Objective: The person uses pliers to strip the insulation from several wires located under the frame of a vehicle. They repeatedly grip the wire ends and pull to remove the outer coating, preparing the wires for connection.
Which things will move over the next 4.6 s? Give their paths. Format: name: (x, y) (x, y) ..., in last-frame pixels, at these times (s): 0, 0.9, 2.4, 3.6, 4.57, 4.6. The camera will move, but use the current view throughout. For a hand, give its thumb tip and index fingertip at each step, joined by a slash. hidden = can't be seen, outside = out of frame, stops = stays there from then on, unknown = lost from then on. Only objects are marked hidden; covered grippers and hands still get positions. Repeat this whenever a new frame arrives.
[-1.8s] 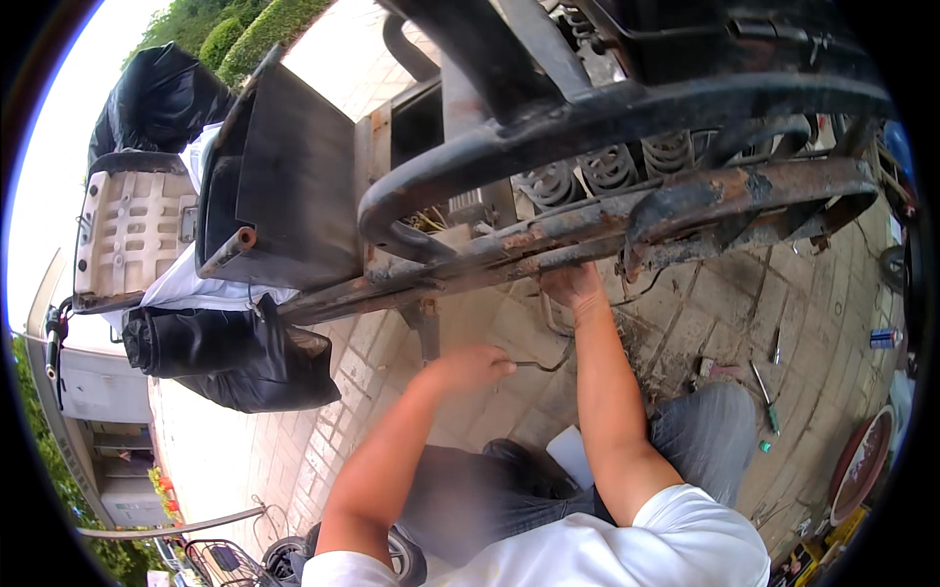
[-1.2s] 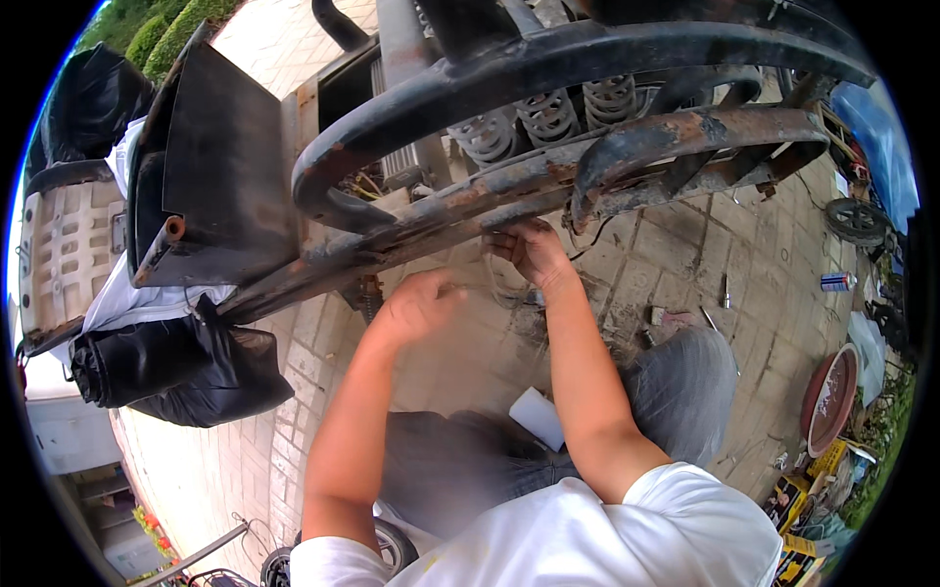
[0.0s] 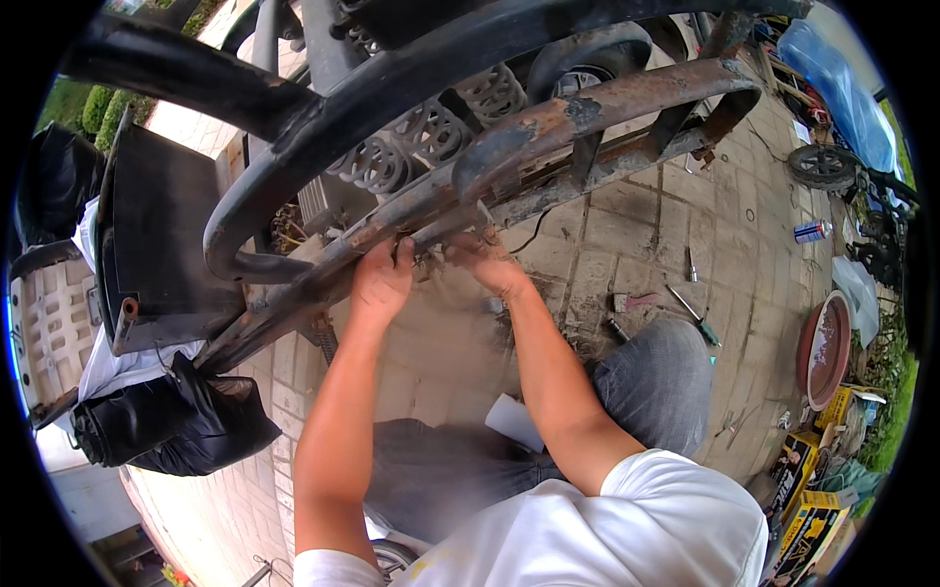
multicolored wire harness with connectors: hidden hidden hidden (436, 273) (425, 254) (428, 253)
left hand: (409, 240)/(401, 227) (396, 221)/(391, 224) (428, 243)/(425, 240) (426, 400)/(414, 394) (415, 265)/(410, 264) (411, 266)/(406, 263)
right hand: (447, 247)/(446, 237) (442, 253)/(449, 236) (481, 225)/(481, 224) (441, 229)/(430, 239) (457, 257)/(453, 272) (458, 257)/(455, 272)

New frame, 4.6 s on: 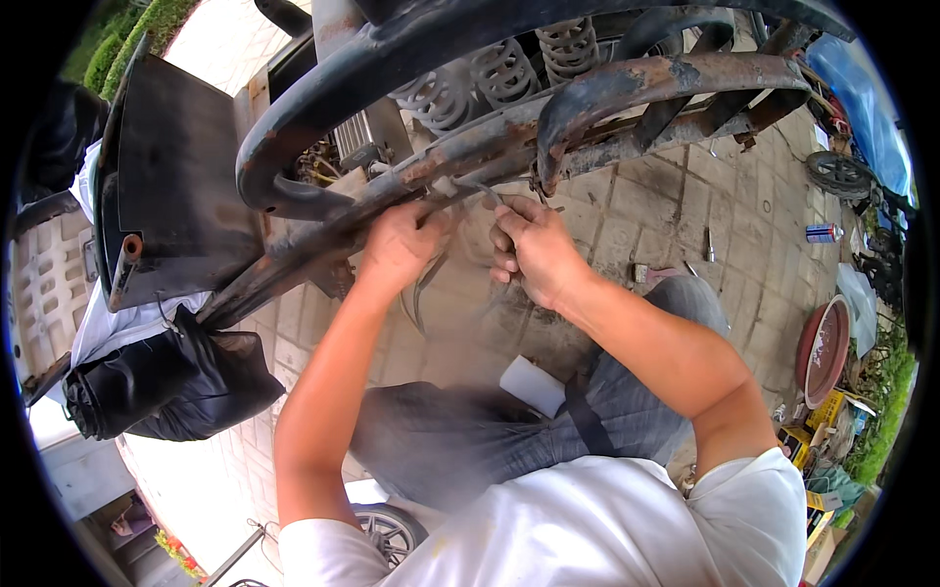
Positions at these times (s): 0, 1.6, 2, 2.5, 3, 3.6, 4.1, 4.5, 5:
multicolored wire harness with connectors: (463, 201) (312, 366) (346, 364) (378, 337) (352, 337) (352, 336) (342, 367) (371, 376) (377, 334)
black sheathed cable: hidden (413, 278) (413, 278) (413, 278) (407, 303) (391, 361) (374, 333) (380, 328) (400, 305)
left hand: (442, 214)/(435, 211) (261, 393)/(262, 374) (276, 366)/(270, 357) (271, 349)/(264, 341) (325, 334)/(323, 320) (352, 351)/(360, 341) (315, 346)/(326, 330) (336, 340)/(342, 326) (346, 335)/(355, 316)
right hand: (498, 206)/(495, 221) (376, 364)/(372, 340) (385, 366)/(390, 362) (376, 363)/(386, 364) (360, 356)/(365, 351) (361, 309)/(343, 292) (385, 349)/(367, 325) (428, 372)/(411, 350) (434, 318)/(422, 303)

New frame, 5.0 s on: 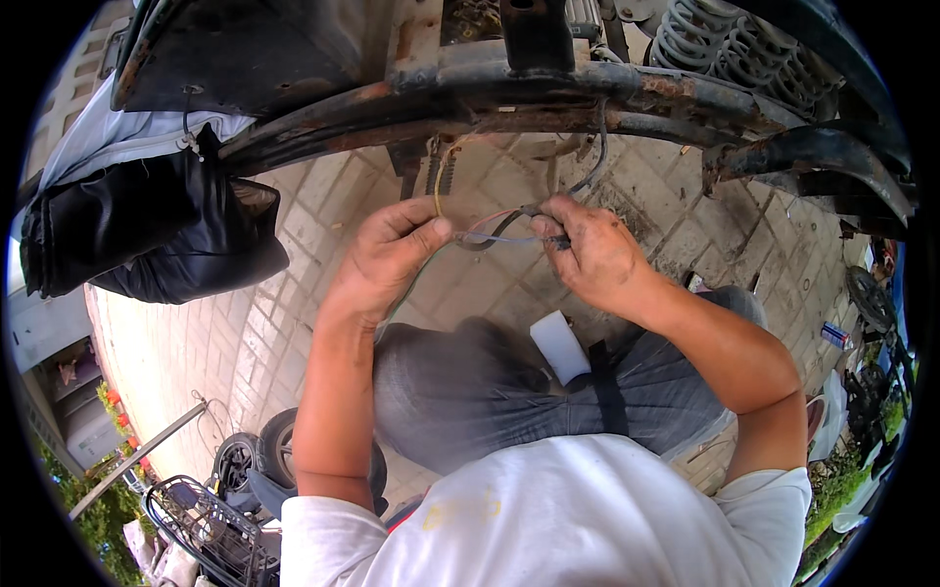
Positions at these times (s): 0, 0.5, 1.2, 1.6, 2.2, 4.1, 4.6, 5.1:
pliers with taped dark handles: hidden hidden hidden hidden hidden hidden (588, 87) (584, 66)
multicolored wire harness with connectors: (482, 235) (478, 242) (501, 243) (474, 230) (467, 242) (456, 226) (499, 234) (507, 235)
black sheathed cable: (521, 213) (540, 186) stops
left hand: (451, 223)/(461, 204) (460, 213)/(471, 205) (467, 250)/(459, 241) (453, 222)/(457, 220) (418, 180)/(459, 187) (440, 186)/(447, 182) (477, 205)/(472, 190) (499, 215)/(499, 203)
right hand: (554, 244)/(547, 221) (554, 254)/(542, 229) (580, 216)/(570, 224) (585, 247)/(585, 242) (557, 334)/(569, 319) unknown

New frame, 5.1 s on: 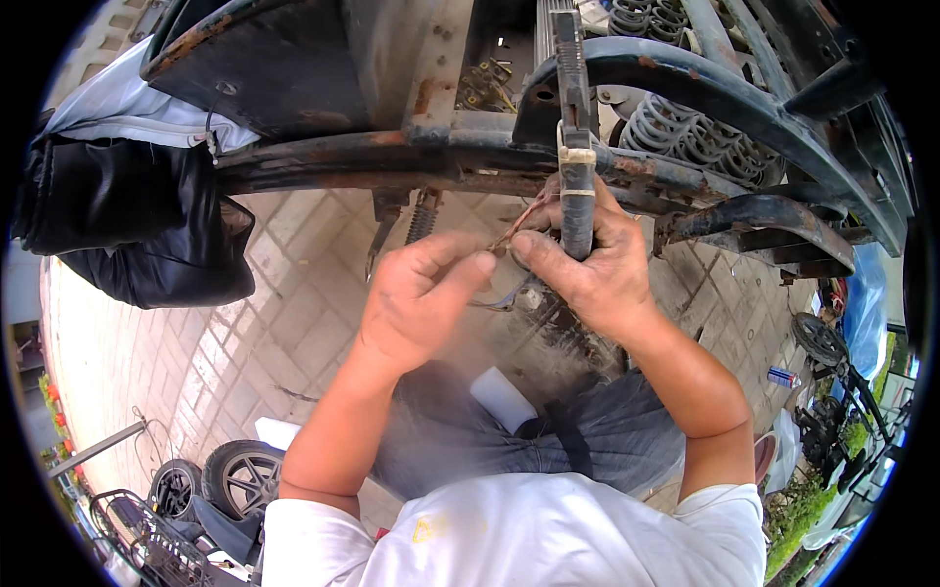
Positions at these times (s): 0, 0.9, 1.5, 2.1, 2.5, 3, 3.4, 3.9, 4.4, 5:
pliers with taped dark handles: (576, 147) (560, 260) (532, 273) (521, 274) (510, 273) (499, 280) (525, 268) (537, 278) (559, 239) (533, 271)
multicolored wire harness with connectors: (495, 279) (468, 288) (475, 319) (474, 322) (470, 319) (455, 319) (452, 305) (461, 307) (461, 293) (466, 301)
left hand: (491, 261)/(488, 253) (449, 255)/(458, 232) (470, 258)/(467, 257) (470, 265)/(475, 264) (466, 266)/(470, 265) (452, 270)/(453, 268) (433, 258)/(447, 255) (442, 254)/(452, 247) (433, 266)/(449, 248) (453, 267)/(457, 252)
right hand: (522, 247)/(528, 227) (593, 321)/(565, 286) (567, 338)/(537, 311) (550, 334)/(528, 303) (524, 323)/(532, 287) (513, 332)/(514, 325) (536, 318)/(538, 281) (559, 325)/(546, 295) (551, 303)/(560, 294) (554, 324)/(547, 302)

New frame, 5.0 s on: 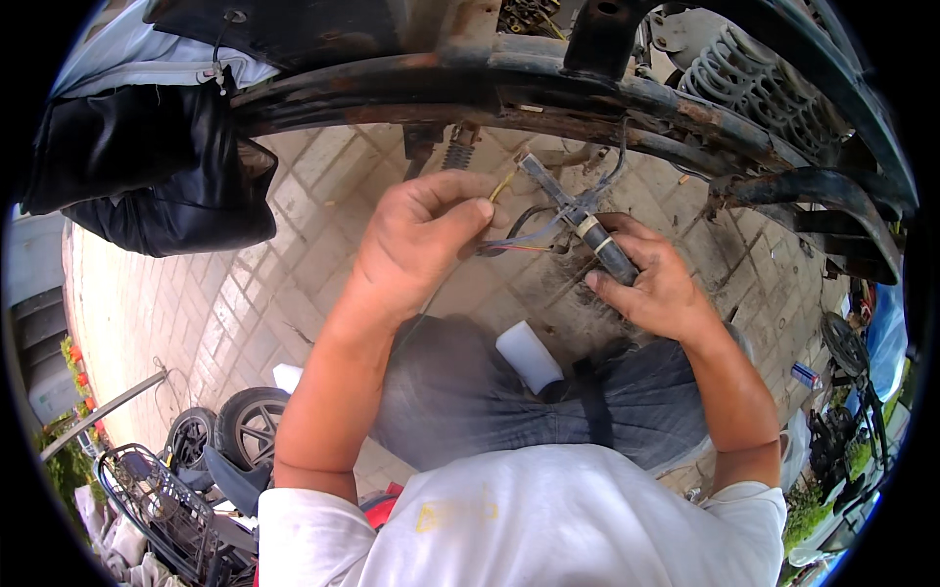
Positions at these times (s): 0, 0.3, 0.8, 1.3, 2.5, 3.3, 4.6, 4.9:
pliers with taped dark handles: (579, 219) (569, 223) (560, 234) (570, 225) (572, 223) (657, 188) (608, 226) (673, 178)
multicolored wire harness with connectors: (502, 245) (522, 254) (530, 257) (545, 254) (551, 250) (532, 268) (525, 258) (484, 230)
left hand: (490, 204)/(495, 189) (517, 206)/(516, 202) (528, 218)/(521, 221) (568, 222)/(527, 227) (564, 225)/(500, 227) (525, 211)/(530, 199) (518, 198)/(515, 198) (497, 175)/(498, 173)
right hand: (598, 281)/(591, 255) (589, 285)/(575, 257) (580, 279)/(578, 254) (578, 310)/(562, 295) (565, 306)/(550, 286) (659, 240)/(660, 208) (635, 255)/(651, 233) (631, 243)/(642, 210)

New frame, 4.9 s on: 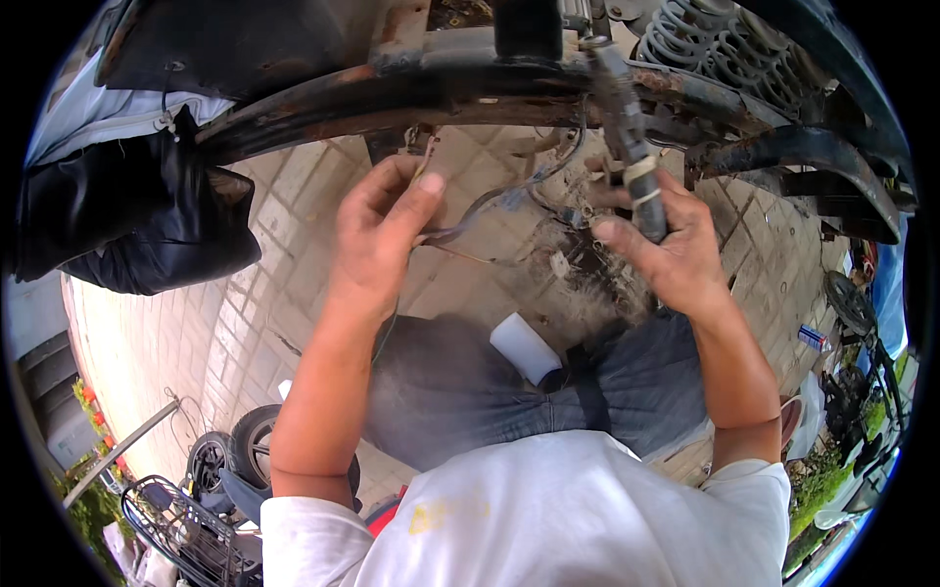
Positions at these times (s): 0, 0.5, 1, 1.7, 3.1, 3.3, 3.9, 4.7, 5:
pliers with taped dark handles: (634, 154) (586, 135) (597, 133) (585, 153) (528, 214) (531, 216) (530, 219) (523, 227) (539, 231)
multicolored wire harness with connectors: (441, 235) (474, 234) (530, 218) (520, 209) hidden hidden hidden hidden hidden
black sheathed cable: (540, 176) (540, 176) (524, 235) (502, 230) (493, 224) (488, 223) (492, 222) (541, 187) (553, 190)
left hand: (438, 179)/(445, 175) (448, 230)/(397, 156) (501, 229)/(501, 236) (470, 221)/(472, 208) (471, 205)/(464, 193) (456, 201)/(457, 189) (453, 194)/(437, 166) (502, 231)/(469, 235) (521, 233)/(479, 239)
right hand: (594, 229)/(605, 192) (555, 227)/(564, 197) (553, 230)/(557, 204) (578, 248)/(565, 222) (513, 281)/(540, 279) (515, 276)/(533, 281) (546, 289)/(536, 276) (536, 275)/(541, 265) (552, 302)/(543, 297)

